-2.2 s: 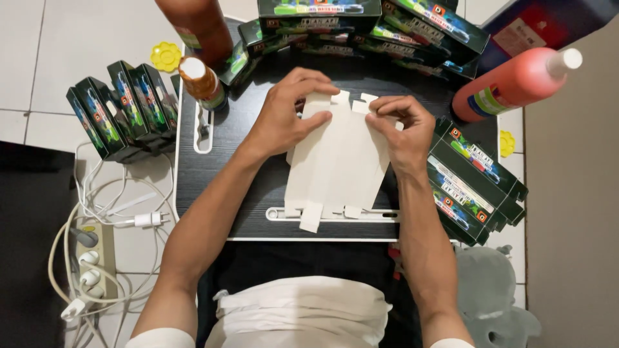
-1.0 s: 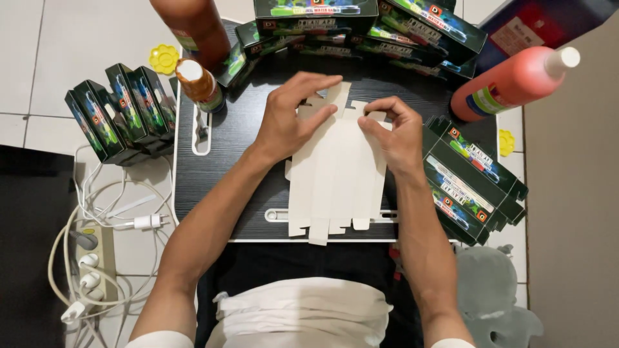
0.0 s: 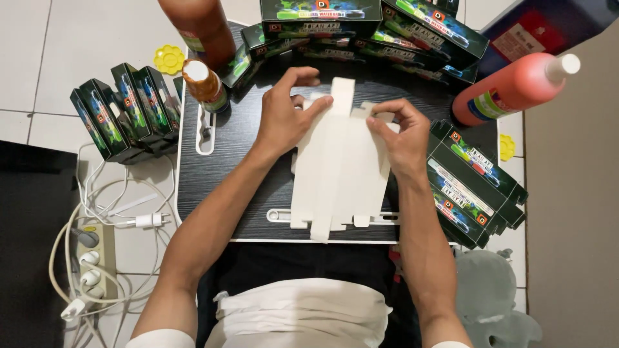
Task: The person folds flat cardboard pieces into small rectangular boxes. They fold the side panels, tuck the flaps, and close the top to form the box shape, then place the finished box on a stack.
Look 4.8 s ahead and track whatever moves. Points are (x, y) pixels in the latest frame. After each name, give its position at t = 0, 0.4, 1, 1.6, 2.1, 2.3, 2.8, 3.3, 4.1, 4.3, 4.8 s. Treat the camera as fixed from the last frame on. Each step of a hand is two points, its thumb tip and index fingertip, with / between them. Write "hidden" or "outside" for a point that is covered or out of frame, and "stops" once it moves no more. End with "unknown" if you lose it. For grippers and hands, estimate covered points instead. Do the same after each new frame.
dark green printed cardboard box with white inside: (341, 164) (347, 164) (345, 161) (344, 156) (349, 138) (347, 139) (351, 146) (355, 140) (372, 140) (372, 163) (381, 160)
left hand: (330, 99)/(317, 70) (334, 115)/(333, 104) (328, 113)/(331, 100) (328, 100)/(325, 106) (324, 118)/(317, 105) (330, 109)/(315, 96) (329, 102)/(337, 80) (361, 126)/(351, 79) (353, 134)/(358, 106) (345, 127)/(367, 119) (364, 141)/(383, 149)
right hand: (366, 120)/(375, 108) (375, 116)/(385, 103) (373, 115)/(383, 102) (375, 111)/(387, 100) (394, 102)/(421, 86) (386, 108)/(402, 98) (381, 108)/(395, 97) (369, 116)/(389, 78) (424, 101)/(379, 93) (447, 110)/(410, 125) (458, 108)/(415, 124)

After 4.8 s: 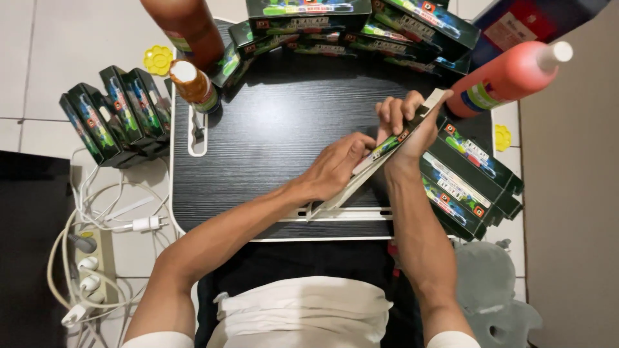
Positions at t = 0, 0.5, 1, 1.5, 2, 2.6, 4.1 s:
dark green printed cardboard box with white inside: (377, 157) (354, 152) (350, 140) (353, 136) (345, 129) (343, 139) (317, 190)
left hand: (359, 137)/(379, 145) (365, 152)/(355, 122) (345, 129)/(329, 108) (340, 108)/(341, 75) (338, 122)/(336, 91) (337, 141)/(315, 94) (344, 112)/(341, 122)
right hand: (454, 101)/(411, 119) (437, 93)/(377, 85) (362, 108)/(384, 100) (375, 84)/(372, 78) (367, 101)/(365, 107) (357, 115)/(358, 125) (355, 129)/(352, 116)

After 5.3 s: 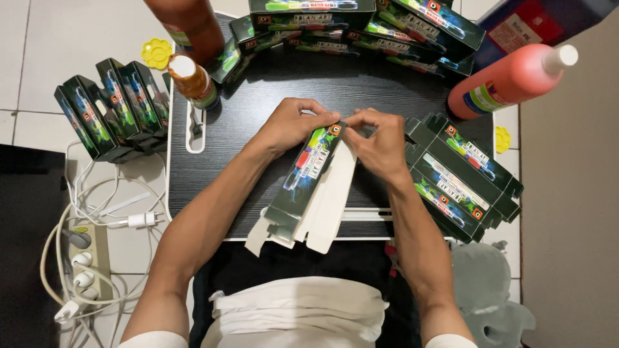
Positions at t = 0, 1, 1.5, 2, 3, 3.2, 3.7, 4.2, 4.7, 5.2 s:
dark green printed cardboard box with white inside: (314, 186) (325, 115) (344, 123) (357, 119) (341, 134) (339, 136) (355, 151) (338, 174) (324, 165) (319, 150)
left hand: (339, 119)/(331, 121) (338, 123)/(343, 94) (340, 148)/(344, 128) (335, 114)/(334, 73) (335, 108)/(336, 104) (336, 108)/(333, 108) (343, 120)/(318, 58) (340, 106)/(350, 100) (339, 96)/(344, 102) (336, 106)/(340, 116)
right hand: (340, 127)/(339, 124) (352, 112)/(356, 113) (349, 114)/(367, 74) (377, 110)/(379, 97) (345, 137)/(349, 124) (358, 134)/(345, 137) (372, 116)/(373, 114) (377, 114)/(374, 110) (357, 107)/(370, 100) (348, 119)/(356, 110)

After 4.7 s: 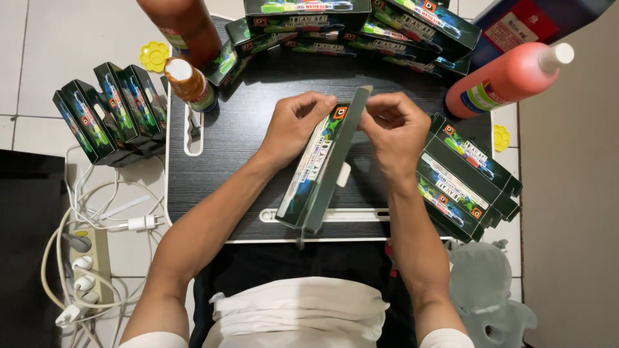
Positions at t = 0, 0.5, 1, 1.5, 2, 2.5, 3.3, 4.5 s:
dark green printed cardboard box with white inside: (321, 166) (316, 152) (322, 150) (338, 114) (331, 100) (329, 103) (329, 102) (336, 101)
left hand: (335, 98)/(340, 103) (332, 107)/(337, 117) (337, 114)/(337, 124) (289, 70)/(302, 77) (284, 97)/(283, 90) (279, 99)/(281, 89) (287, 86)/(273, 89) (297, 84)/(286, 78)
right hand: (353, 108)/(367, 101) (344, 120)/(352, 111) (343, 119)/(354, 128) (380, 110)/(379, 109) (378, 107)/(378, 108) (374, 107)/(378, 99) (371, 105)/(386, 107) (381, 105)/(382, 91)

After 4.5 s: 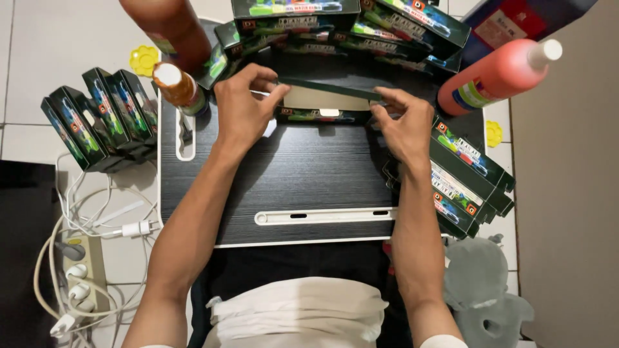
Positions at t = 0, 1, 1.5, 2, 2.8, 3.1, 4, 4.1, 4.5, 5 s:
left hand: (288, 85)/(277, 80) (270, 97)/(271, 88) (279, 89)/(275, 85) (282, 88)/(274, 77) (282, 104)/(277, 93) (289, 115)/(281, 88) (292, 111)/(279, 94) (292, 112)/(278, 94) (295, 114)/(279, 98) (306, 124)/(297, 108)
right hand: (373, 105)/(374, 90) (371, 114)/(375, 95) (375, 111)/(383, 97) (375, 111)/(379, 100) (374, 105)/(374, 103) (369, 116)/(369, 101) (364, 114)/(367, 103) (363, 115)/(368, 104) (361, 117)/(370, 101) (364, 111)/(368, 100)

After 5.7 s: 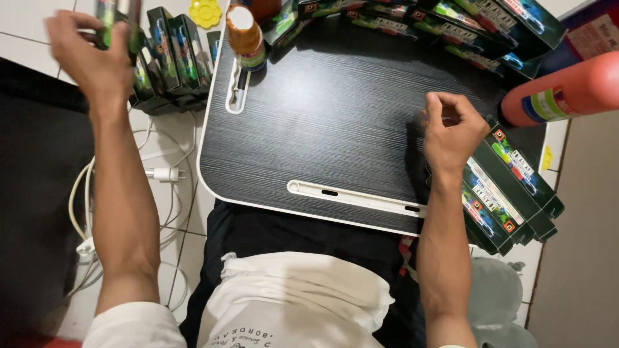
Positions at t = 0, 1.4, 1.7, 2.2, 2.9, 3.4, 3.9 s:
dark green printed cardboard box with white inside: (118, 24) (151, 37) stops
dark green printed cardboard box with white inside: (498, 189) (498, 189) (498, 189) (498, 189) (501, 183) (511, 172) outside
left hand: (117, 25)/(94, 22) (364, 95)/(365, 93) (373, 128)/(376, 123) (371, 126)/(373, 122) (370, 127)/(373, 123) (373, 126)/(372, 125) (375, 129)/(375, 127)
right hand: (432, 93)/(429, 98) (404, 104)/(408, 104) (399, 121)/(407, 110) (435, 214)/(472, 177) (474, 204)/(475, 199) (555, 200)/(554, 195) outside

